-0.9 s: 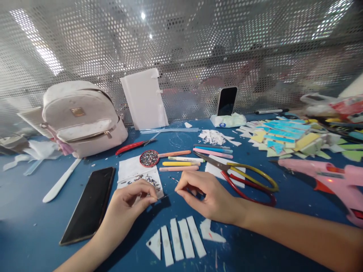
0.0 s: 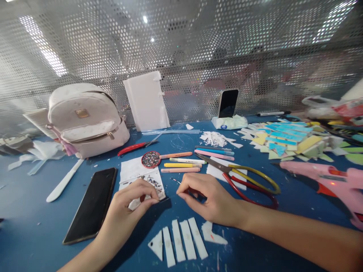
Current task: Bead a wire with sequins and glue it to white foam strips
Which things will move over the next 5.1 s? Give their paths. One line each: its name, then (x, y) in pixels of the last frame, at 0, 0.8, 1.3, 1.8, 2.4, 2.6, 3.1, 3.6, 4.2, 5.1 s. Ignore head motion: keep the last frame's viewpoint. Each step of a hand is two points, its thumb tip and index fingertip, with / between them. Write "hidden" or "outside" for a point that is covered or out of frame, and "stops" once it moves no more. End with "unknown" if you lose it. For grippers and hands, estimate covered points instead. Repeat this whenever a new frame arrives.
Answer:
thin beaded wire: (178, 182) (178, 182) (177, 184) (174, 202) (179, 191) (180, 185) (185, 188) (191, 191) (187, 186) (176, 194)
left hand: (155, 195)/(157, 204) (155, 196)/(158, 204) (156, 197)/(159, 204) (165, 198)/(168, 204) (175, 188)/(178, 194) (178, 182)/(179, 187) (171, 183)/(169, 180) (175, 172)/(176, 175) (167, 183)/(168, 182) (165, 202)/(163, 190)
right hand: (183, 192)/(185, 199) (184, 191)/(185, 200) (183, 195)/(185, 203) (180, 202)/(179, 207) (178, 193)/(179, 197) (179, 186)/(179, 189) (182, 181)/(182, 183) (190, 172)/(182, 177) (185, 173)/(186, 178) (184, 192)/(188, 199)

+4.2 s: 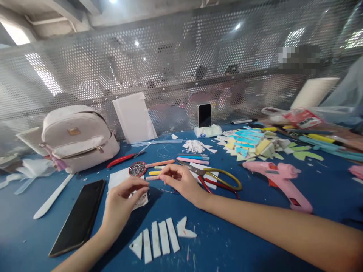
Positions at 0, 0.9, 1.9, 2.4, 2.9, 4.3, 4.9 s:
thin beaded wire: (162, 187) (152, 195) stops
left hand: (146, 187)/(147, 186) (144, 203)/(143, 193) (145, 203)/(144, 195) stops
right hand: (159, 176)/(161, 180) (159, 192)/(162, 198) stops

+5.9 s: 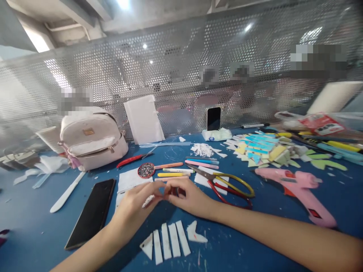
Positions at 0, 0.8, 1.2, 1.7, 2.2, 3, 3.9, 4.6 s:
thin beaded wire: (165, 196) (179, 194) (179, 197) (175, 194) (163, 200) (163, 203) (163, 207) (165, 215)
left hand: (159, 196)/(167, 189) (167, 186)/(169, 190) (165, 185)/(165, 186) (159, 191)/(158, 189) (153, 200)/(149, 188) (154, 203)/(151, 188) (156, 206)/(156, 195) (157, 213)/(170, 211)
right hand: (168, 198)/(168, 201) (172, 183)/(171, 187) (173, 179)/(168, 185) (169, 185)/(174, 188) (170, 200)/(175, 204) (171, 202)/(175, 207) (168, 206)/(169, 212) (163, 216)/(169, 214)

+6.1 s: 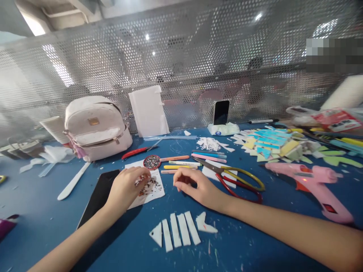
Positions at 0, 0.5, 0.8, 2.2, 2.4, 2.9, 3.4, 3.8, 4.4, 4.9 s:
thin beaded wire: (172, 188) (171, 189) (172, 188) (173, 192) (173, 191) (173, 192) (173, 191) (172, 196) (173, 208) (174, 207)
left hand: (147, 177)/(150, 179) (149, 179)/(151, 183) (148, 176)/(148, 179) (160, 197)/(162, 185) (159, 198)/(163, 185) (158, 197)/(163, 186) (158, 197)/(163, 186) (157, 198)/(163, 186) (170, 210)/(171, 206) (166, 209)/(171, 210)
right hand: (176, 183)/(178, 187) (176, 184)/(177, 189) (176, 183)/(178, 187) (180, 190)/(183, 192) (180, 190)/(183, 192) (180, 190)/(182, 192) (181, 190)/(183, 192) (181, 195)/(181, 198) (175, 208)/(175, 208) (176, 204)/(176, 206)

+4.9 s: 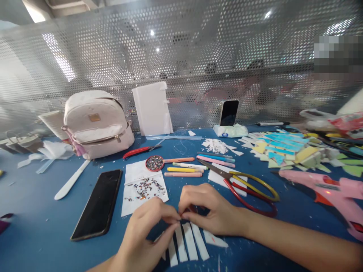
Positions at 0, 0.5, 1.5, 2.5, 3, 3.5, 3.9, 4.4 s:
thin beaded wire: (181, 218) (178, 213) (184, 225) (181, 204) (181, 203) (182, 197) (179, 200) (179, 202)
left hand: (172, 219)/(178, 222) (168, 210)/(175, 208) (173, 228)/(186, 238) (156, 190)/(159, 194) (157, 188)/(157, 194) (168, 206)/(171, 210) (168, 208)/(171, 202) (168, 208)/(173, 202)
right hand: (183, 214)/(183, 217) (182, 214)/(182, 213) (186, 223)/(185, 228) (185, 199)/(187, 204) (184, 200)/(186, 205) (185, 193)/(188, 198) (183, 195)/(186, 200) (182, 197)/(184, 201)

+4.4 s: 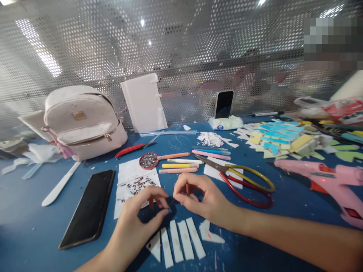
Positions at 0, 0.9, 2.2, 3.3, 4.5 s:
thin beaded wire: (172, 201) (171, 203) (172, 221) (171, 212) (172, 212)
left hand: (162, 207)/(167, 201) (163, 207)/(167, 200) (176, 237)/(181, 242) (129, 184)/(132, 187) (131, 185)/(133, 191)
right hand: (176, 195)/(178, 200) (175, 199)/(175, 202) (176, 218)/(174, 221) (177, 206)/(179, 211) (177, 207)/(178, 212)

